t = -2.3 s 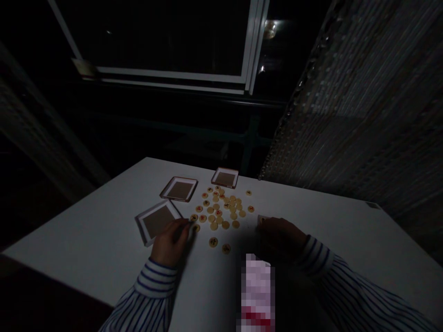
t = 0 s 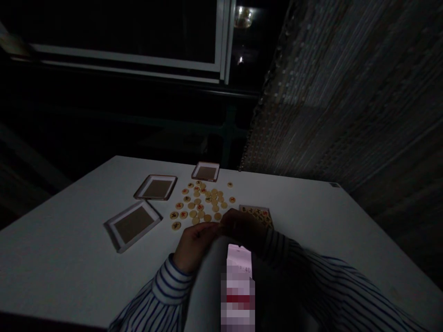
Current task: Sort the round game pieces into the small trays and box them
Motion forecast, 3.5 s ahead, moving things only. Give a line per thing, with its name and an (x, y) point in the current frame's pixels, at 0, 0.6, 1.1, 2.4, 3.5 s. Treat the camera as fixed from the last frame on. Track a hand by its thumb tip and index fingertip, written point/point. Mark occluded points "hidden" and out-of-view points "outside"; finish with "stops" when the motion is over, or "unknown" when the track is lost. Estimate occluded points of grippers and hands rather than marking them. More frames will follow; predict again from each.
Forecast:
left hand: (219, 228)/(222, 226) (257, 216)/(257, 216) (245, 210)/(243, 210) (244, 212)/(242, 212) (247, 223)/(250, 223)
right hand: (221, 230)/(223, 227) (260, 223)/(255, 217) (270, 212)/(268, 208) (269, 215)/(265, 212) (271, 241)/(263, 222)

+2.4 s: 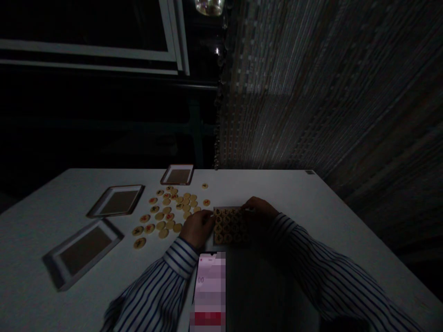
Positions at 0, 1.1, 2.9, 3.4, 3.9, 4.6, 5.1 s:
small printed box lid: (178, 174) (178, 174) (177, 174) (179, 173) (184, 170) (210, 201) (223, 201)
left hand: (215, 216)/(215, 214) (217, 228)/(223, 226) (156, 179)/(159, 181) (162, 178)/(166, 179) (160, 174)/(164, 170) (183, 205)/(188, 202) (209, 203)/(207, 186)
right hand: (244, 213)/(241, 210) (244, 242)/(237, 223) (189, 176)/(193, 180) (188, 176)/(190, 178) (197, 174)/(196, 178) (233, 225)/(228, 209) (253, 204)/(242, 191)

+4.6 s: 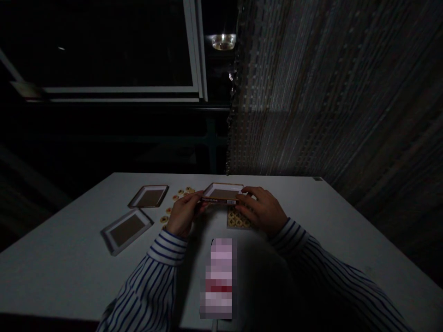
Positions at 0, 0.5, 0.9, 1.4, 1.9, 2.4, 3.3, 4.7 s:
small printed box lid: (222, 193) (235, 189) (238, 191) (238, 191) (240, 196) (240, 197) (242, 194) (236, 171)
left hand: (203, 193)/(206, 192) (222, 189)/(220, 179) (227, 182)/(229, 178) (224, 178)/(226, 178) (227, 185)/(225, 179) (236, 190)/(240, 180) (230, 187)/(230, 183) (224, 175)/(222, 177)
right hand: (239, 207)/(236, 197) (254, 189)/(247, 182) (256, 184)/(249, 179) (251, 184)/(246, 175) (248, 189)/(242, 180) (242, 194)/(237, 185) (253, 182)/(249, 174) (251, 181)/(251, 172)

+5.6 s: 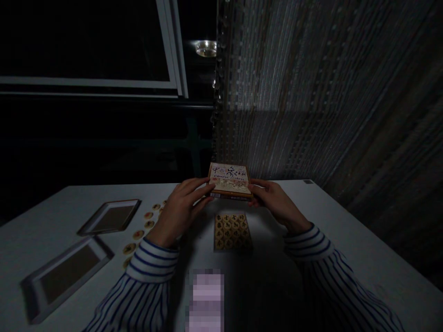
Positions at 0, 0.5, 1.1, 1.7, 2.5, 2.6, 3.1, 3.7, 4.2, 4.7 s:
small printed box lid: (230, 181) (226, 182) (228, 192) (229, 198) (230, 201) (230, 201) (230, 202) (231, 202) (231, 203) (233, 211)
left hand: (211, 201)/(216, 185) (206, 196)/(209, 182) (210, 193)/(209, 183) (212, 195)/(214, 188) (211, 198)/(215, 191) (211, 199)/(215, 192) (213, 199)/(216, 193) (214, 201)/(217, 194) (214, 203)/(216, 197) (214, 214)/(218, 206)
right hand: (248, 185)/(243, 181) (249, 193)/(244, 176) (250, 191)/(243, 183) (247, 193)/(241, 188) (247, 197)/(242, 193) (247, 197)/(242, 194) (248, 198)/(243, 195) (249, 199)/(244, 197) (250, 202)/(245, 198) (253, 212)/(247, 207)

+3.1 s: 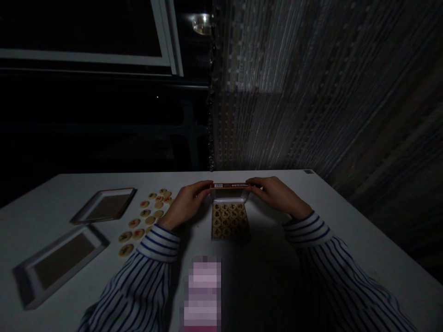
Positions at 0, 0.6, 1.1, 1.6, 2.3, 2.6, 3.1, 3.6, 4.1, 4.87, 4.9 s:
small printed box lid: (230, 192) (230, 192) (231, 193) (232, 202) (231, 214) (231, 217) (231, 220) stops
left hand: (210, 189)/(214, 182) (212, 191)/(215, 184) (212, 194)/(215, 187) (212, 205)/(216, 196) (212, 224)/(220, 216) (213, 233)/(221, 224) (215, 241)/(224, 234) (213, 244)/(221, 236) (221, 244)/(225, 231) (221, 241)/(225, 235) (221, 241)/(225, 235)
right hand: (249, 188)/(244, 185) (250, 189)/(244, 187) (252, 192)/(245, 189) (254, 203)/(248, 198) (255, 224)/(250, 212) (255, 232)/(249, 219) (254, 239)/(248, 232) (255, 241)/(247, 235) (252, 241)/(244, 232) (233, 234)/(230, 214) (231, 234)/(228, 213)

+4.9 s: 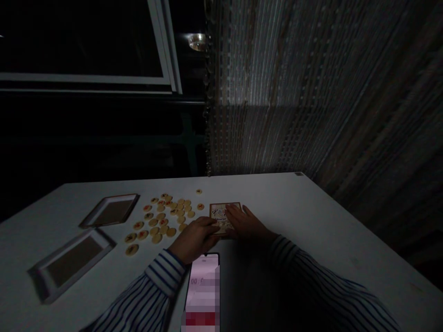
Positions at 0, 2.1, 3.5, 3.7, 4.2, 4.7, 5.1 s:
small printed box lid: (226, 219) (228, 218) (230, 211) (237, 210) (270, 199) (284, 190) (282, 191)
right hand: (228, 231)/(225, 213) (240, 215)/(241, 221) (245, 208)/(243, 207) (252, 207)/(249, 206) (284, 197)/(280, 195) (296, 189)/(294, 189) (294, 189)/(292, 189)

